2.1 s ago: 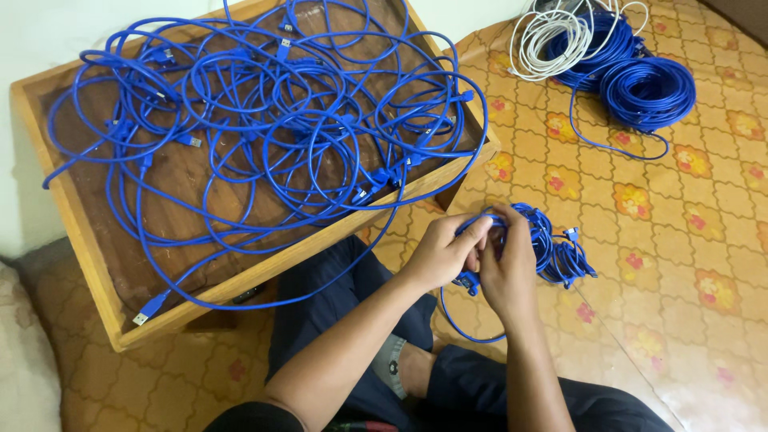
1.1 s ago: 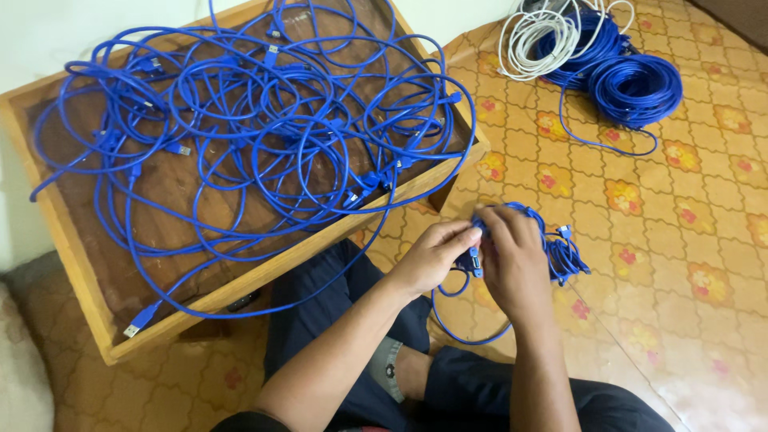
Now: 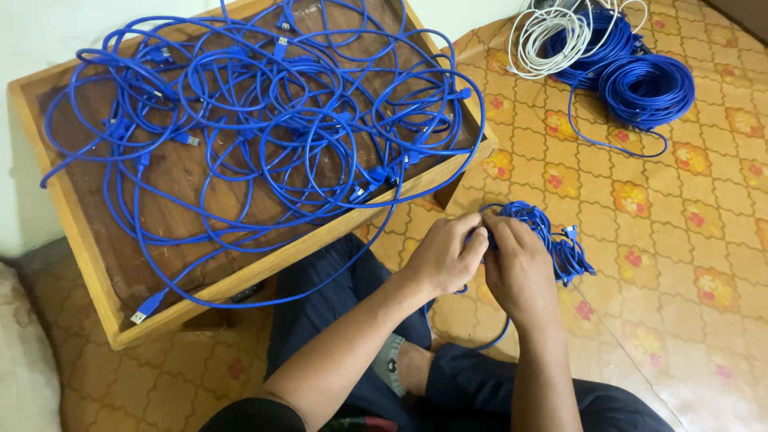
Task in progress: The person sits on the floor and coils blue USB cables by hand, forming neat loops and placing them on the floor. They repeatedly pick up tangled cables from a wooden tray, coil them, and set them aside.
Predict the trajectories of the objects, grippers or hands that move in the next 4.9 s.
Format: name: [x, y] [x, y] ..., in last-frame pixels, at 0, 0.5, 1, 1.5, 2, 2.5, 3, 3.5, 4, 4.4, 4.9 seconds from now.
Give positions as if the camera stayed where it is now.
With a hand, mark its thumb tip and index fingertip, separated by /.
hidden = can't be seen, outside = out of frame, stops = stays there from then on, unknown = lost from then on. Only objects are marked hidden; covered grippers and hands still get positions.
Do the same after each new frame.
blue USB cable: [488, 238] [500, 238] [493, 242] [505, 237] [496, 239] [505, 239] [494, 244] [511, 247] [506, 234] [487, 240] [502, 240]
left hand: [484, 231]/[482, 239] [484, 229]/[485, 254] [494, 233]/[495, 249] [499, 253]/[497, 265] [502, 241]/[502, 258] [498, 247]/[504, 257] [505, 242]/[497, 264] [506, 273]/[515, 264] [492, 243]/[494, 250] [491, 239]/[487, 239] [510, 246]/[501, 249]
right hand: [490, 246]/[488, 214] [515, 225]/[523, 212] [498, 236]/[497, 222] [519, 228]/[516, 221] [504, 239]/[501, 221] [518, 228]/[513, 225] [504, 239]/[496, 223] [518, 234]/[512, 226] [510, 229]/[510, 214] [494, 247]/[486, 212] [514, 243]/[516, 224]

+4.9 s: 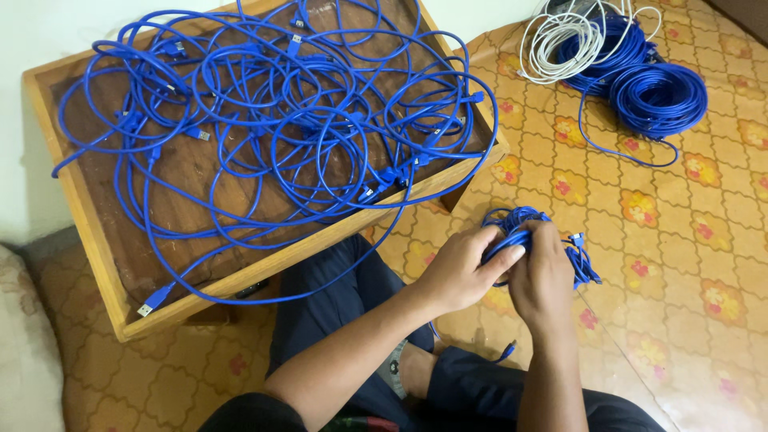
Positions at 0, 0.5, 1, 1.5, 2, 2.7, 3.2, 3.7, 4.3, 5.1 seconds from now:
blue USB cable: [510, 244] [498, 240] [511, 248] [501, 241] [512, 244] [507, 245] [513, 245] [515, 245] [516, 246] [476, 247]
left hand: [518, 250]/[508, 252] [507, 243]/[500, 256] [518, 276]/[507, 266] [495, 240]/[495, 263] [511, 261]/[504, 263] [515, 254]/[510, 253] [513, 264]/[507, 271] [512, 261]/[520, 265] [517, 270]/[505, 232] [482, 262]/[474, 248]
right hand: [521, 247]/[524, 228] [505, 247]/[511, 221] [524, 229]/[521, 230] [504, 240]/[508, 213] [527, 230]/[527, 226] [515, 236]/[521, 224] [522, 235]/[518, 227] [518, 236]/[511, 234] [510, 234]/[504, 237] [482, 254]/[469, 216]

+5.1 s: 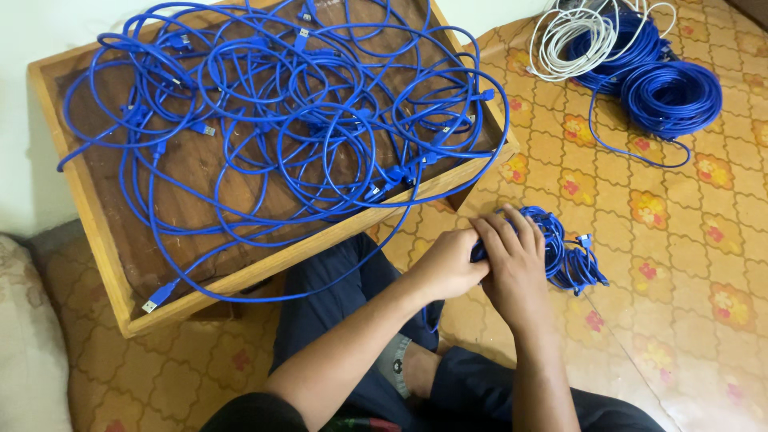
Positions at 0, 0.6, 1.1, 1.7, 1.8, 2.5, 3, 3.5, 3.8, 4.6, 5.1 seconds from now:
blue USB cable: [482, 248] [499, 249] [503, 245] [504, 255] [502, 253] [510, 247] [517, 248] [497, 255] [515, 253] [492, 251] [485, 257]
left hand: [488, 263]/[480, 249] [504, 271]/[492, 250] [502, 260]/[488, 273] [506, 287]/[498, 272] [504, 279]/[496, 272] [511, 277]/[503, 265] [522, 257]/[510, 245] [511, 255]/[507, 262] [519, 269]/[534, 251] [492, 252]/[486, 263] [499, 259]/[483, 252]
right hand: [489, 256]/[476, 217] [503, 251]/[510, 226] [509, 245]/[514, 219] [512, 234]/[510, 230] [506, 231]/[506, 227] [525, 236]/[524, 227] [528, 252]/[538, 217] [510, 248]/[503, 229] [520, 240]/[518, 230] [496, 262]/[520, 205] [501, 261]/[498, 235]

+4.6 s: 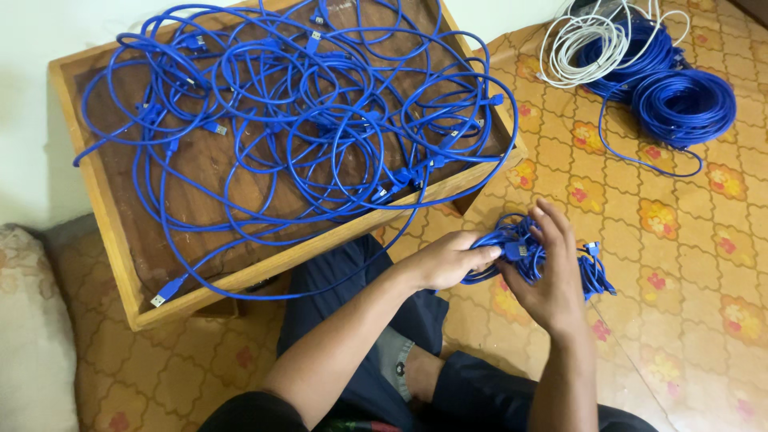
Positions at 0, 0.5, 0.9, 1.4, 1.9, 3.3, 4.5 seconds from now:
blue USB cable: [498, 252] [490, 258] [509, 251] [508, 244] [486, 244] [553, 235] [538, 246]
left hand: [497, 254]/[492, 265] [505, 261]/[489, 253] [474, 250]/[469, 246] [491, 250]/[491, 249] [472, 238]/[460, 218] [509, 234]/[510, 222] [529, 238]/[532, 226]
right hand: [501, 264]/[527, 207] [506, 262]/[504, 237] [531, 251]/[540, 228] [521, 245]/[534, 226] [500, 243]/[514, 232] [568, 243]/[576, 234] [581, 218]/[587, 207]

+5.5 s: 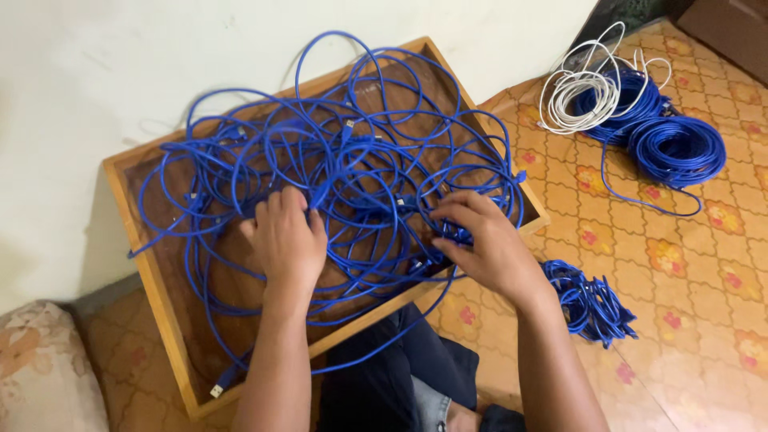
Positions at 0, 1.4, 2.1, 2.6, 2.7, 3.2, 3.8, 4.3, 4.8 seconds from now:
blue USB cable: [449, 228] outside [491, 277] [530, 308] [523, 324] [500, 310] [476, 321] [456, 343] [548, 329]
left hand: [316, 213]/[304, 207] [418, 254]/[394, 213] [425, 310]/[431, 300] [456, 332]/[427, 322] [438, 310]/[399, 284] [484, 324]/[499, 346] [425, 279]/[448, 282] [438, 271]/[451, 295] [547, 352]/[540, 357]
right hand: [438, 245]/[437, 216] outside [467, 323]/[465, 292] [512, 333]/[515, 332] [512, 356]/[516, 355] [542, 329]/[508, 310] [478, 360]/[484, 352] [499, 346]/[502, 320] [547, 288]/[526, 263]

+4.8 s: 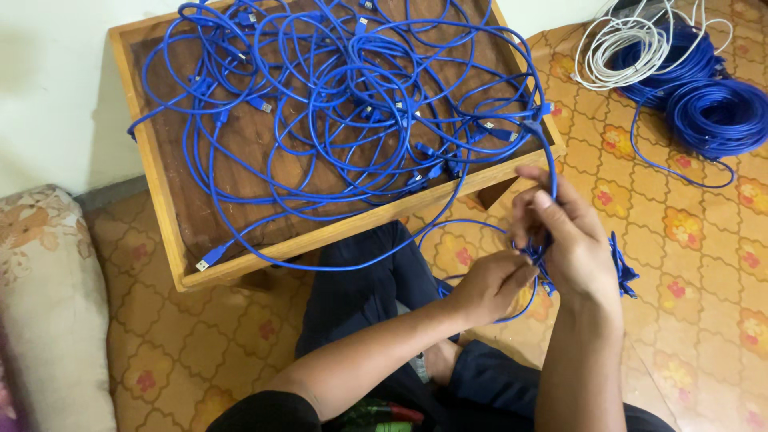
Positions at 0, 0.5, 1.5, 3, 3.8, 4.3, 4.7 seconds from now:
blue USB cable: [536, 246] [512, 260] [534, 235] [541, 256] [518, 239] [519, 237] [517, 252]
left hand: [532, 272]/[525, 278] [506, 238]/[526, 220] [530, 249]/[517, 254] [535, 283]/[562, 236] [519, 251]/[515, 222] [523, 246]/[523, 220] [525, 239]/[523, 224]
right hand: [542, 199]/[526, 177] [532, 234]/[541, 215] [578, 231]/[578, 220] [538, 241]/[530, 235] [528, 244]/[535, 210] [522, 245]/[524, 223] [531, 253]/[515, 254]

